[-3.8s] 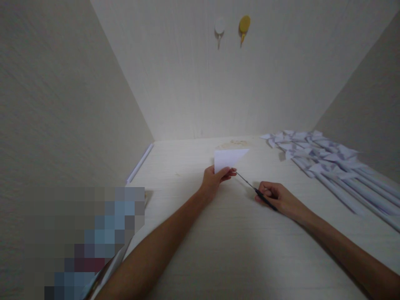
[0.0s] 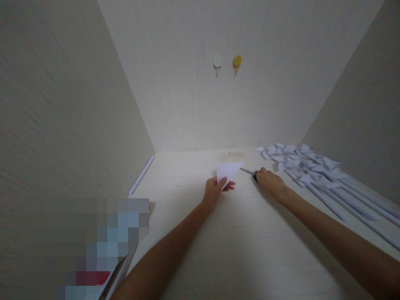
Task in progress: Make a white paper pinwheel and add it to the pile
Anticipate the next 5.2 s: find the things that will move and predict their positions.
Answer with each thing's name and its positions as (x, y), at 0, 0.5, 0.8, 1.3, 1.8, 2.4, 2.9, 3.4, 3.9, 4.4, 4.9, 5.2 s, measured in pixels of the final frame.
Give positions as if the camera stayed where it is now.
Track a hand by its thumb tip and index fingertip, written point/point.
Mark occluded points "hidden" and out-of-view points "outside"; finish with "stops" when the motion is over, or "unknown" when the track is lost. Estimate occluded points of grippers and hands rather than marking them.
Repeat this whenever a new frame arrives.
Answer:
white paper square: (227, 171) (233, 176) (247, 186) (249, 189) (251, 192) (245, 189) (243, 192) (243, 192) (242, 192) (235, 184) (232, 180) (232, 181)
left hand: (228, 177)/(232, 183) (231, 180)/(236, 188) (239, 192)/(246, 189) (247, 201)/(247, 190) (252, 207)/(248, 188) (238, 184)/(239, 192) (242, 192)/(240, 190) (242, 192)/(239, 191) (242, 191)/(239, 188) (236, 183)/(232, 182) (227, 177)/(228, 178) (229, 178)/(228, 178)
right hand: (264, 177)/(261, 179) (256, 176)/(252, 169) (253, 181)/(247, 179) (246, 189)/(245, 179) (245, 190)/(245, 184) (248, 184)/(245, 184) (246, 186)/(244, 187) (245, 186)/(243, 188) (245, 188)/(242, 190) (262, 173)/(262, 176) (259, 176)/(261, 176) (261, 176)/(263, 177)

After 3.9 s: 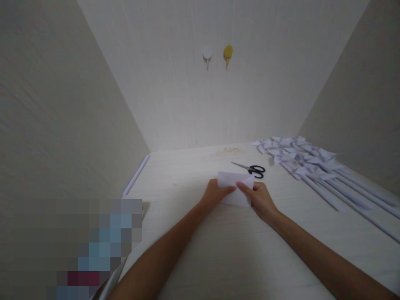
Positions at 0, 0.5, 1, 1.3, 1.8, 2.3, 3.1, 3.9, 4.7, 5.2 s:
white paper square: (236, 188) (229, 180) (226, 177) (226, 177) (227, 179) (233, 184) (225, 168) (224, 164) (224, 154) (225, 155)
black-handled scissors: (248, 168) (249, 168) (248, 168) (249, 169) (257, 170) (262, 176) (261, 177) (256, 178) (241, 192) (241, 192)
left hand: (236, 188)/(234, 184) (230, 180)/(226, 179) (221, 174)/(222, 175) (222, 174)/(223, 175) (228, 179)/(225, 177) (221, 170)/(229, 181) (224, 175)/(225, 174) (223, 170)/(223, 168) (222, 159)/(223, 155) (223, 160)/(225, 155)
right hand: (238, 184)/(236, 187) (257, 168)/(256, 171) (255, 171)/(256, 171) (256, 171)/(258, 172) (245, 179)/(244, 180) (246, 182)/(250, 183) (246, 183)/(246, 185) (244, 187)/(245, 191) (238, 201)/(243, 209) (237, 201)/(242, 208)

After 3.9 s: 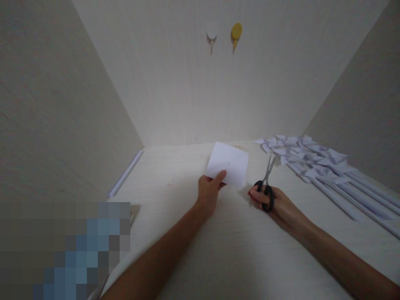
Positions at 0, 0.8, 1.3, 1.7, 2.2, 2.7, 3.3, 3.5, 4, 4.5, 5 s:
white paper square: (227, 164) (229, 152) (231, 153) (232, 153) (232, 154) (232, 153) (231, 151) (231, 152) (231, 151) (238, 156) (238, 156)
black-handled scissors: (266, 182) (249, 200) (249, 199) (248, 199) (249, 200) (249, 199) (249, 199) (249, 199) (249, 199) (252, 196) (251, 195)
left hand: (227, 171)/(225, 168) (226, 159)/(228, 154) (228, 160)/(230, 153) (229, 160)/(230, 153) (228, 159)/(230, 153) (228, 159)/(229, 152) (228, 159)/(229, 153) (228, 159)/(229, 154) (229, 160)/(229, 152) (234, 163)/(236, 155) (233, 163)/(235, 156)
right hand: (251, 192)/(251, 196) (245, 210)/(249, 218) (243, 209)/(248, 217) (243, 210)/(248, 216) (242, 211)/(251, 217) (242, 211)/(255, 219) (242, 211)/(257, 220) (242, 211)/(257, 220) (241, 211)/(256, 220) (244, 208)/(257, 216) (245, 207)/(258, 217)

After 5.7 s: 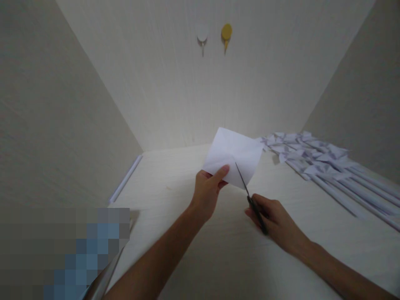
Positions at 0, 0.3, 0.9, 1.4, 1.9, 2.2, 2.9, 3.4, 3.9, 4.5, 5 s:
white paper square: (233, 157) (216, 175) (212, 160) (219, 152) (223, 156) (223, 155) (218, 151) (222, 152) stops
black-handled scissors: (249, 197) (246, 209) (252, 192) (244, 201) (246, 199) (247, 197) (244, 200) stops
left hand: (229, 166)/(230, 159) (216, 170)/(216, 166) (208, 160)/(205, 159) (215, 155)/(209, 156) (221, 160)/(217, 158) (223, 162)/(218, 161) (222, 160)/(215, 160) (224, 161)/(217, 160) stops
right hand: (243, 209)/(258, 219) (243, 222)/(259, 226) (249, 205)/(259, 209) (239, 216)/(249, 221) (241, 211)/(251, 218) (242, 208)/(253, 217) (239, 214)/(249, 221) stops

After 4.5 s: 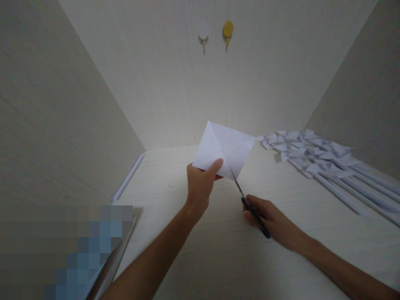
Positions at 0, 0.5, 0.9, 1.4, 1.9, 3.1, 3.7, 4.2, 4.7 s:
white paper square: (224, 151) (223, 151) (223, 151) (222, 151) (222, 151) (229, 156) (229, 156) (232, 158) (232, 158)
left hand: (225, 160)/(219, 158) (224, 159)/(219, 159) (224, 159)/(219, 159) (224, 159)/(218, 159) (224, 159)/(219, 159) (230, 164)/(226, 163) (230, 163)/(226, 162) (232, 166)/(228, 167) (231, 166)/(228, 168)
right hand: (239, 212)/(247, 218) (240, 212)/(249, 218) (240, 212)/(254, 219) (240, 212)/(256, 220) (241, 212)/(256, 220) (241, 210)/(256, 218) stops

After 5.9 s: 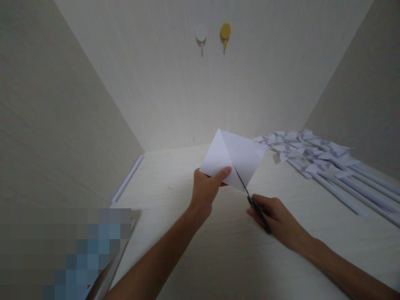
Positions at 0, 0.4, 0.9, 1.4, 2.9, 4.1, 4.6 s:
white paper square: (233, 159) (222, 171) (210, 158) (219, 146) (226, 149) stops
left hand: (232, 167)/(229, 166) (212, 165)/(214, 170) (208, 158)/(203, 165) (218, 155)/(217, 159) (225, 159)/(224, 163) stops
right hand: (244, 209)/(257, 219) (244, 218)/(259, 225) (244, 215)/(257, 221) (247, 208)/(252, 220) (246, 211)/(250, 220) (244, 213)/(255, 220) (243, 212)/(257, 221)

